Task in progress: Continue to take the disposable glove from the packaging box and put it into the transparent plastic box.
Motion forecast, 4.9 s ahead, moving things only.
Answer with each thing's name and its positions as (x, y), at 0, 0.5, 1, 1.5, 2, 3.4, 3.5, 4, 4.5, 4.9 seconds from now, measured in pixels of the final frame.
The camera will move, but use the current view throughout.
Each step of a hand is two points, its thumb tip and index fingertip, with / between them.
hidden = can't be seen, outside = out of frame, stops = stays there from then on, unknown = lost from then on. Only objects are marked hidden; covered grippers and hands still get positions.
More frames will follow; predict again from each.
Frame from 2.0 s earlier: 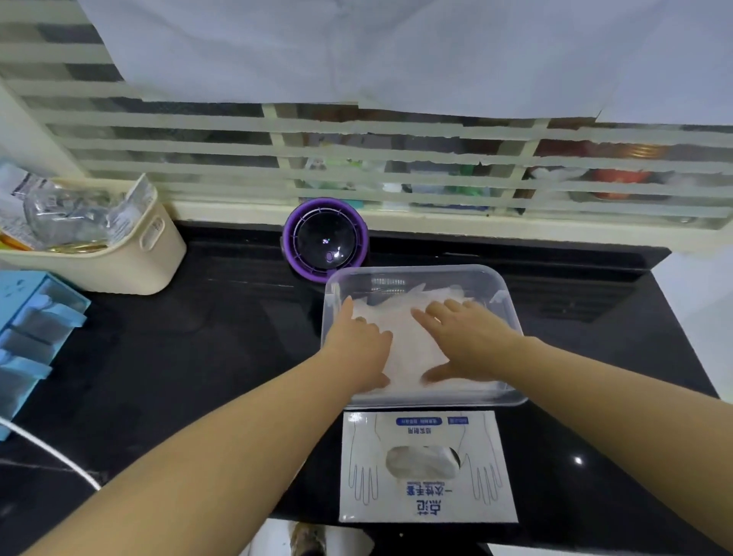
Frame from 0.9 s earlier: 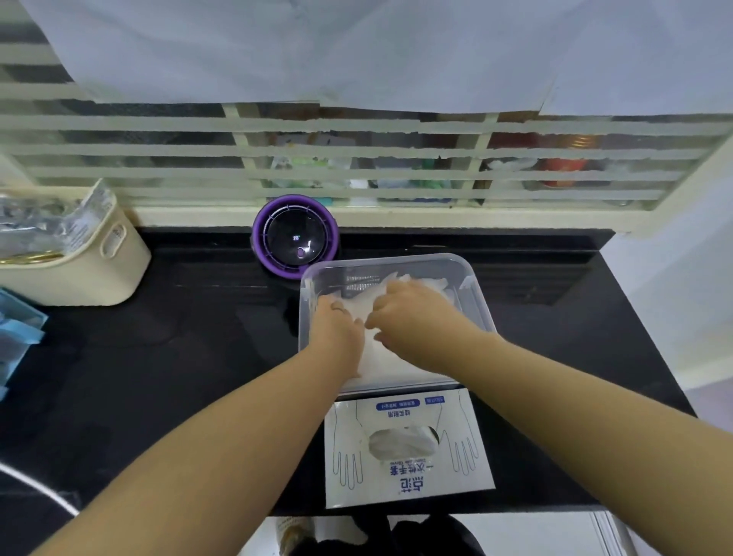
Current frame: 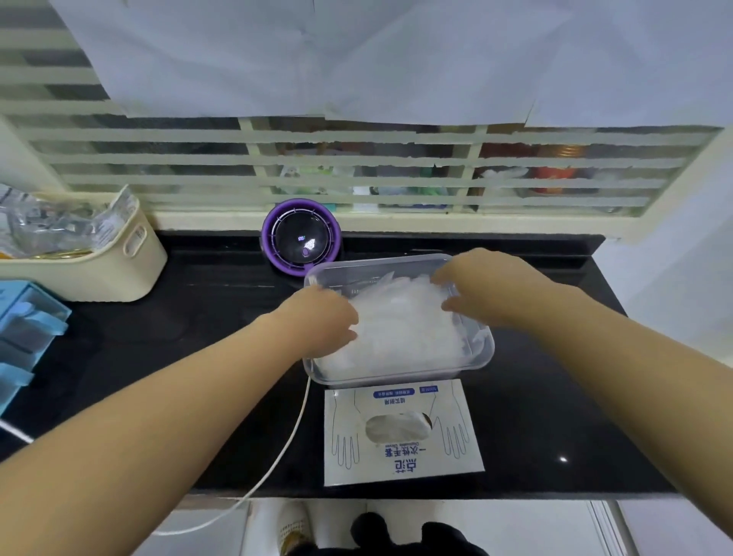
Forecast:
translucent disposable glove: hidden hidden (384, 429) (370, 317) (398, 313) (388, 328) (391, 325) hidden hidden hidden
left hand: (359, 329)/(357, 319) (354, 440)/(378, 414) (351, 447)/(377, 410) (350, 397)/(373, 390) (365, 276)/(364, 263) (363, 354)/(360, 308) (362, 346)/(356, 316) (362, 336)/(386, 322) (357, 449)/(378, 398) (361, 449)/(387, 380)
right hand: (439, 297)/(426, 270) (426, 427)/(409, 425) (397, 422)/(399, 422) (410, 288)/(401, 286) (408, 277)/(399, 279) (405, 349)/(409, 307) (409, 340)/(412, 315) (412, 412)/(398, 415) (407, 426)/(403, 416) (401, 417)/(387, 406)

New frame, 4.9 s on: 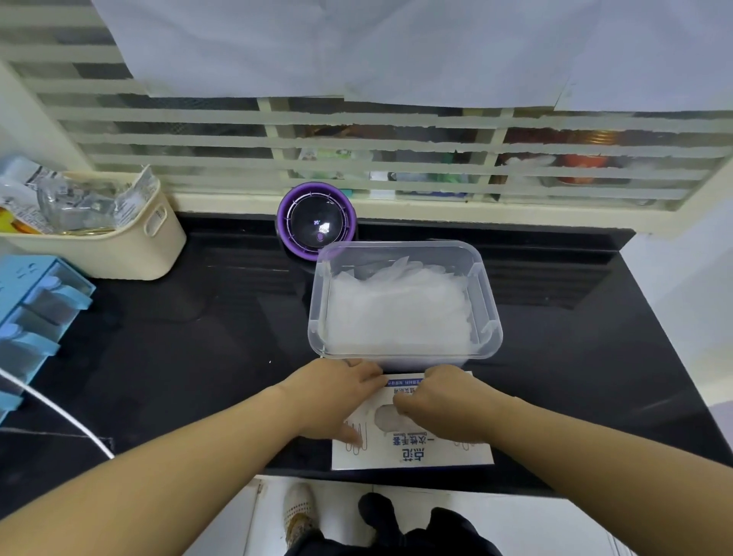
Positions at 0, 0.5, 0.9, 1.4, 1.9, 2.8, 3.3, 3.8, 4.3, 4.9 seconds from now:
translucent disposable glove: hidden (392, 416) (401, 323) (393, 277) (392, 256) (369, 260) (439, 227) (411, 264) (413, 286) (399, 319)
left hand: (369, 435)/(397, 368) (369, 436)/(399, 369) (375, 426)/(385, 390) (353, 222)/(378, 264) (377, 232)/(394, 247) (350, 272)/(357, 253) (425, 195)/(454, 175) (368, 274)/(377, 258) (404, 330)/(413, 294) (378, 353)/(392, 292)
right hand: (409, 406)/(396, 394) (391, 405)/(390, 407) (411, 278)/(408, 281) (399, 225)/(389, 230) (410, 209)/(400, 213) (362, 316)/(352, 264) (472, 200)/(418, 237) (442, 266)/(469, 220) (427, 269)/(448, 208) (407, 351)/(409, 289)

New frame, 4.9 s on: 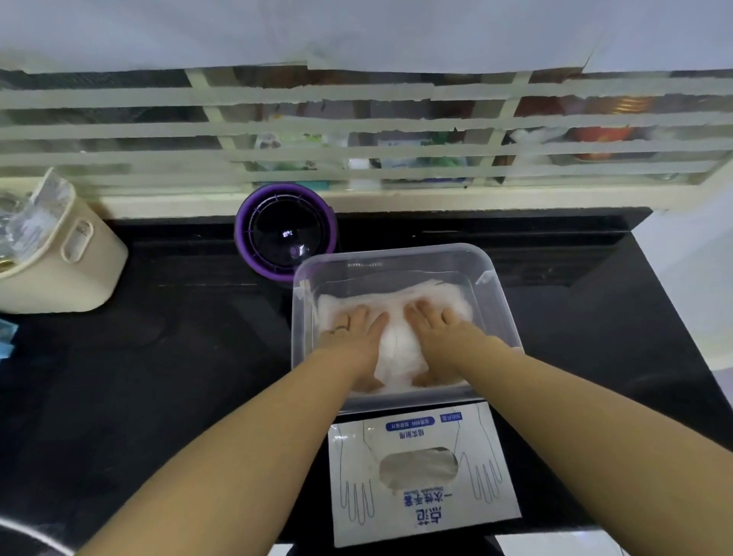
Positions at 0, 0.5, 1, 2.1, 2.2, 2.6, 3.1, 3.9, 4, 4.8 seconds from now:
translucent disposable glove: hidden hidden hidden (393, 481) (398, 460) (393, 428) (431, 337) (393, 332) (395, 328) hidden
left hand: (376, 381)/(386, 305) (392, 372)/(390, 322) (388, 477)/(408, 460) (376, 517)/(384, 460) (375, 489)/(397, 458) (270, 330)/(370, 348) (376, 306)/(385, 299) (377, 365)/(385, 310) (376, 369)/(377, 311) (377, 374)/(403, 354)
right hand: (408, 377)/(406, 300) (413, 354)/(401, 337) (400, 478)/(406, 454) (431, 413)/(426, 403) (446, 415)/(439, 400) (459, 399)/(448, 372) (442, 285)/(437, 241) (399, 352)/(388, 308) (410, 349)/(403, 302) (430, 444)/(424, 444)

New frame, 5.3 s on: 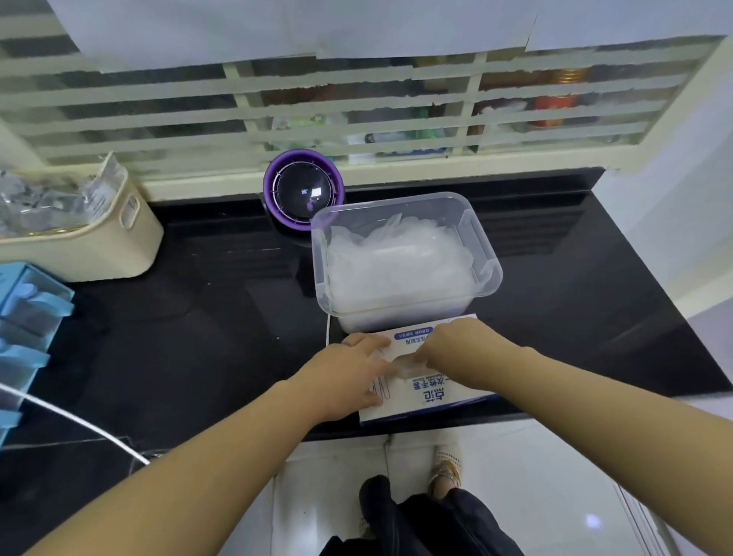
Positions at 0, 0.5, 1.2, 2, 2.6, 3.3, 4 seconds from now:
translucent disposable glove: hidden (404, 369) (420, 284) (371, 201) (364, 207) (394, 246) (394, 270)
left hand: (383, 392)/(407, 361) (380, 395)/(404, 361) (388, 365)/(402, 345) (353, 193)/(387, 189) (355, 196)/(401, 196) (380, 270)/(397, 245) (374, 301)/(374, 263)
right hand: (439, 355)/(428, 358) (415, 358)/(426, 366) (438, 232)/(437, 238) (436, 214)/(457, 203) (400, 188)/(395, 199) (408, 239)/(407, 216) (407, 295)/(404, 246)

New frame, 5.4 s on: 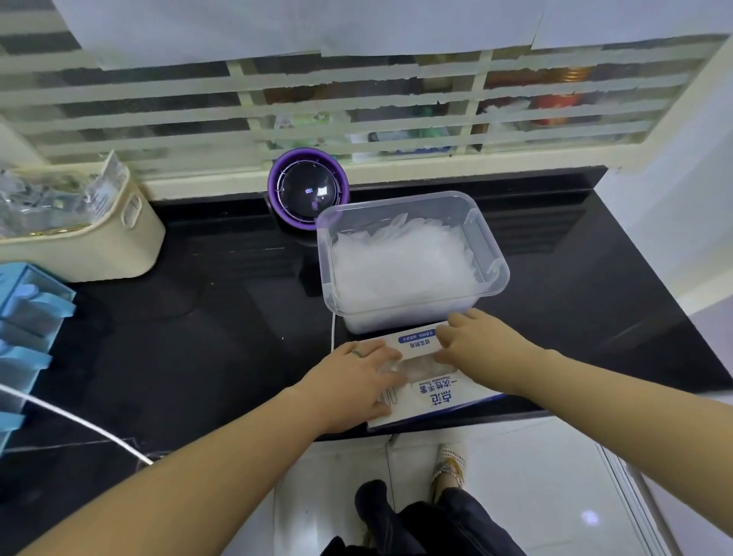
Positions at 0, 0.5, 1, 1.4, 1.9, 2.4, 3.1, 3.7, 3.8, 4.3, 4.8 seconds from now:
translucent disposable glove: hidden hidden (411, 368) (417, 350) (423, 288) (410, 228) (392, 224) (396, 265) (396, 268) (402, 270) hidden
left hand: (395, 402)/(412, 367) (394, 402)/(415, 367) (393, 400)/(414, 364) (394, 401)/(409, 360) (360, 272)/(394, 302) (366, 207)/(378, 197) (386, 240)/(402, 218) (384, 279)/(384, 245) (384, 293)/(374, 253) (392, 298)/(371, 266) (383, 309)/(401, 304)
right hand: (455, 353)/(434, 357) (454, 387)/(438, 377) (425, 365)/(419, 360) (425, 314)/(420, 317) (441, 238)/(426, 234) (430, 174)/(411, 153) (398, 282)/(387, 261) (401, 287)/(393, 239) (406, 298)/(396, 246) (425, 291)/(399, 241) (449, 352)/(448, 366)

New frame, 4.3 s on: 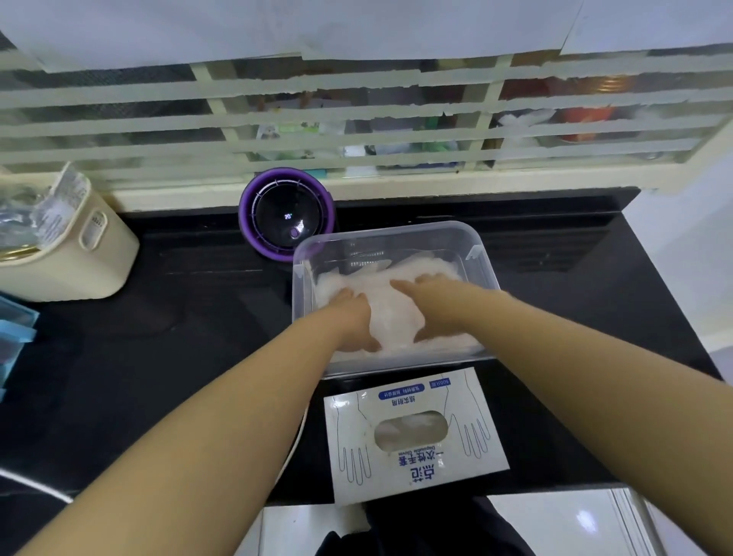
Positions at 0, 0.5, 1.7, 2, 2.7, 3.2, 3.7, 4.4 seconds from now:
translucent disposable glove: hidden hidden (387, 395) (405, 371) (394, 234) (414, 258) (392, 276) (398, 299)
left hand: (378, 343)/(359, 300) (356, 384)/(379, 377) (375, 469)/(389, 395) (345, 322)/(375, 326) (373, 222)/(424, 214) (359, 263)/(389, 243) (322, 275)/(297, 211) (378, 337)/(390, 291)
right hand: (415, 338)/(391, 274) (435, 427)/(434, 441) (421, 344)/(411, 333) (422, 318)/(401, 313) (464, 216)/(404, 272) (453, 226)/(455, 227) (437, 266)/(439, 274) (416, 339)/(406, 269)

